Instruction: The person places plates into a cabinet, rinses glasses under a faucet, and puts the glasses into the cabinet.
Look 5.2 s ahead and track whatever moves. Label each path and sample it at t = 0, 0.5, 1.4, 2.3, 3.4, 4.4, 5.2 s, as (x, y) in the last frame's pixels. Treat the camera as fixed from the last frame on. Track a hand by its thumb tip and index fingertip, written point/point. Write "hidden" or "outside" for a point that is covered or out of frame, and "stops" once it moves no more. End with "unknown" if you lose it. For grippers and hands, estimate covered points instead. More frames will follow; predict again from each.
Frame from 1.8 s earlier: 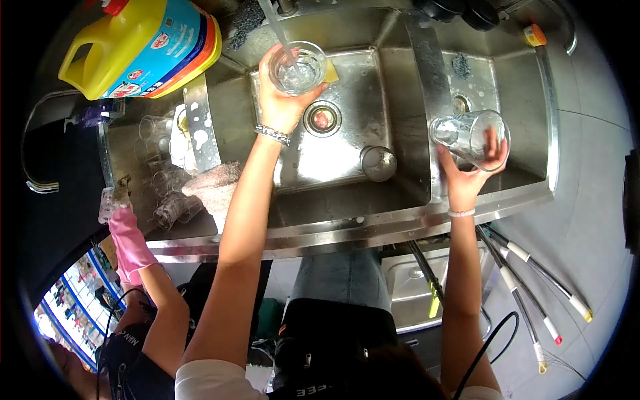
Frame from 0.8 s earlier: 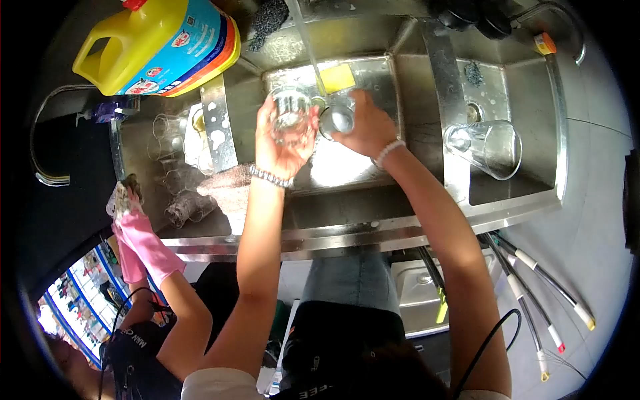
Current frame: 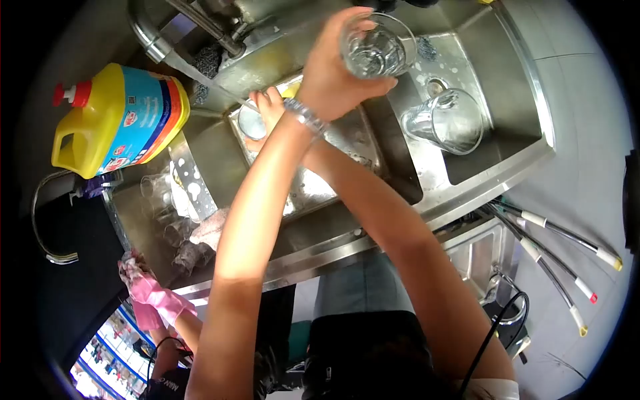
short faceted glass: (377, 47) (411, 65) (407, 71) stops
tall straight glass: (254, 121) (263, 123) (248, 125) (292, 128) (262, 118) (263, 113) (263, 110)
left hand: (390, 84)/(367, 13) (417, 96)/(405, 41) (268, 134)/(237, 114) (305, 152)/(286, 103) (234, 100)/(256, 99) (287, 118)/(245, 99) (294, 121)/(257, 99)
right hand: (251, 142)/(253, 97) (259, 141)/(265, 97) (250, 132)/(256, 118) (287, 125)/(286, 128) (265, 141)/(278, 102) (318, 117)/(311, 124) (322, 121)/(318, 122)

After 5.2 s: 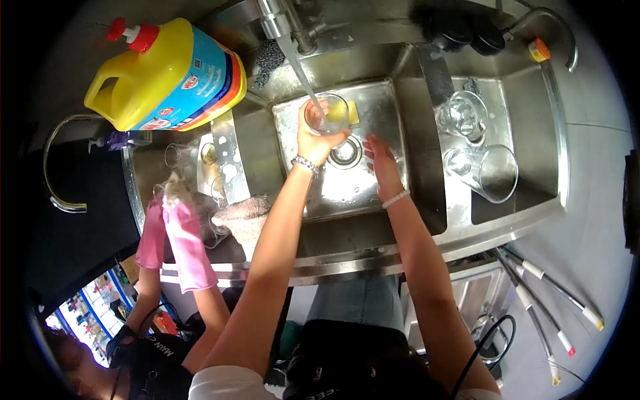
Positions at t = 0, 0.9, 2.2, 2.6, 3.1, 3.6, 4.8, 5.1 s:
tall straight glass: (326, 114) (337, 149) (338, 122) (333, 130) (339, 135) (314, 110) (314, 126) (309, 120)
left hand: (349, 132)/(319, 101) (333, 137)/(325, 112) (356, 134)/(319, 98) (312, 105)/(325, 106) (326, 118)/(325, 107) (324, 120)/(292, 92) (331, 135)/(296, 100) (336, 139)/(300, 100)
right hand: (373, 138)/(366, 138) (356, 148)/(344, 150) (338, 152)/(359, 125) (333, 163)/(358, 132) (337, 167)/(362, 138) (341, 177)/(355, 151) (341, 108)/(335, 109) (316, 83)/(309, 112)

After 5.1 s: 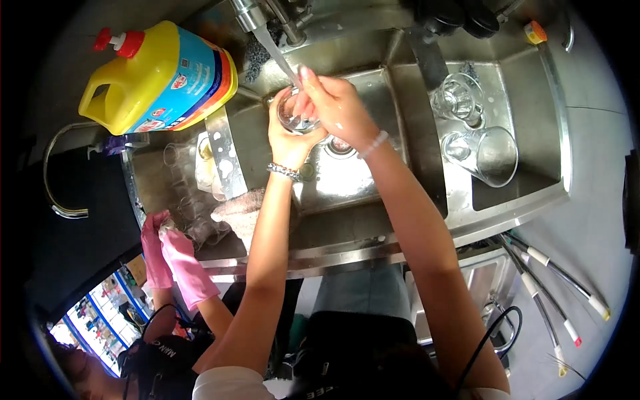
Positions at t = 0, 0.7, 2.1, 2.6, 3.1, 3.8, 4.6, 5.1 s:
tall flared glass: (481, 155) (481, 155) (481, 155) (481, 155) (488, 158) (466, 183) (465, 197) (418, 237)
tall straight glass: (299, 110) (329, 106) (311, 103) (331, 138) (350, 190) (354, 208) (329, 292) (352, 344)
metal faucet handle: (302, 18) (302, 18) (306, 9) (308, 18) hidden hidden (285, 24) (285, 24)
left hand: (329, 128)/(291, 91) (335, 101)/(306, 70) (339, 121)/(289, 86) (335, 131)/(302, 104) (316, 159)/(352, 167) (323, 183)/(326, 176) (294, 250)/(366, 235) (355, 319)/(412, 271)
right hand: (302, 72)/(298, 102) (324, 143)/(346, 107) (316, 3)/(323, 6) (303, 15)/(322, 5) (455, 165)/(488, 150) (494, 180)/(497, 208) (527, 174)/(511, 201) (485, 194)/(473, 232)

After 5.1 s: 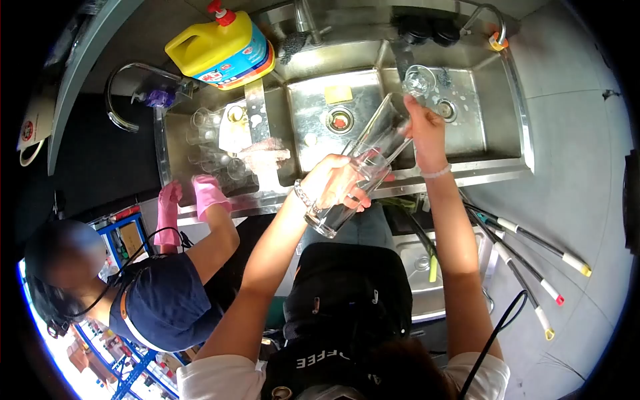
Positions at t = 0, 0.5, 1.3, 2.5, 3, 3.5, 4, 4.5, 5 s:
short faceted glass: (420, 82) (420, 82) (419, 83) (369, 164) (306, 287) (221, 356) (120, 259) (120, 223) (126, 238)
tall flared glass: (383, 138) (370, 155) (352, 159) (304, 254) (269, 368) (245, 394) (192, 377) (148, 349) (133, 335)
tall straight glass: (343, 198) (356, 190) (344, 193) (310, 290) (288, 386) outside (201, 384) (155, 356) (140, 344)
left hand: (345, 154)/(379, 152) (357, 139)/(377, 137) (327, 136)/(360, 133) (272, 252)/(298, 229) (247, 380)/(248, 352) outside/(231, 386) (186, 383)/(180, 368) (142, 353)/(137, 340) (127, 337)/(124, 325)
right hand: (407, 96)/(409, 122) (392, 113)/(399, 139) (397, 86)/(417, 78) (360, 156)/(349, 169) (285, 318)/(276, 296) (208, 371)/(202, 360) (117, 280)/(106, 253) (115, 242)/(102, 218) (122, 253)/(108, 231)

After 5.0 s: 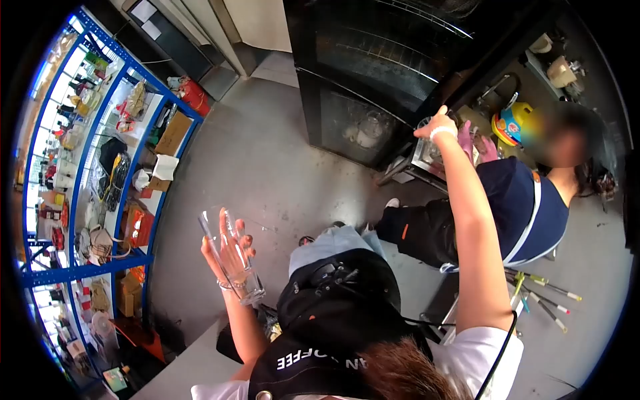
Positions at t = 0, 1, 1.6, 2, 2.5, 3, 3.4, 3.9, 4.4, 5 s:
short faceted glass: (428, 130) (358, 159) (364, 22) (344, 15) (342, 9) stops
tall flared glass: (228, 247) (222, 269) (261, 135) (289, 71) (311, 42) (360, 26) (392, 20) (403, 16) (398, 7) (400, 3)
tall straight glass: (241, 275) (226, 292) (263, 157) (287, 90) (304, 60) (355, 40) (391, 28) (402, 19) (398, 10) (400, 6)
black glass-paneled cabinet door: (378, 52) outside stops
left hand: (204, 241)/(223, 212) (200, 256)/(222, 239) (238, 122)/(262, 116) (270, 59)/(293, 59) (300, 28)/(318, 31) (357, 15)/(364, 28) (384, 12)/(394, 18) (392, 16)/(402, 18) (380, 15)/(387, 26) (296, 74)/(303, 77)
right hand: (419, 134)/(448, 108) (370, 137)/(339, 145) (361, 21)/(373, 22) (344, 26)/(347, 16) (339, 19)/(351, 5) (351, 47)/(365, 20) (380, 28)/(397, 13) (395, 15)/(402, 8) (390, 8)/(403, 8) (393, 2)/(404, 4)

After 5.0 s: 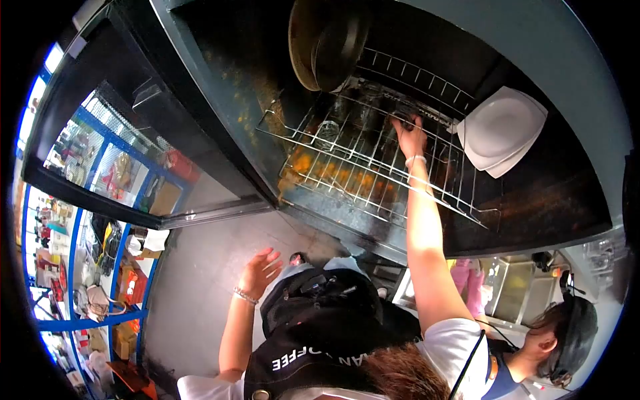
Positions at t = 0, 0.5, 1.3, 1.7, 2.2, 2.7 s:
black glass-paneled cabinet door: (135, 145) (135, 145) (135, 145) (139, 144) (148, 210) (184, 311)
left hand: (263, 254)/(272, 249) (259, 260)/(267, 255) (178, 315)/(183, 307) (174, 398)/(174, 393) (163, 391)/(164, 387) (100, 312)/(104, 307)
right hand: (394, 118)/(410, 115) (387, 115)/(410, 115) (219, 292)/(212, 286) (121, 247)/(117, 238) (163, 261)/(165, 252) (218, 327)/(226, 325)

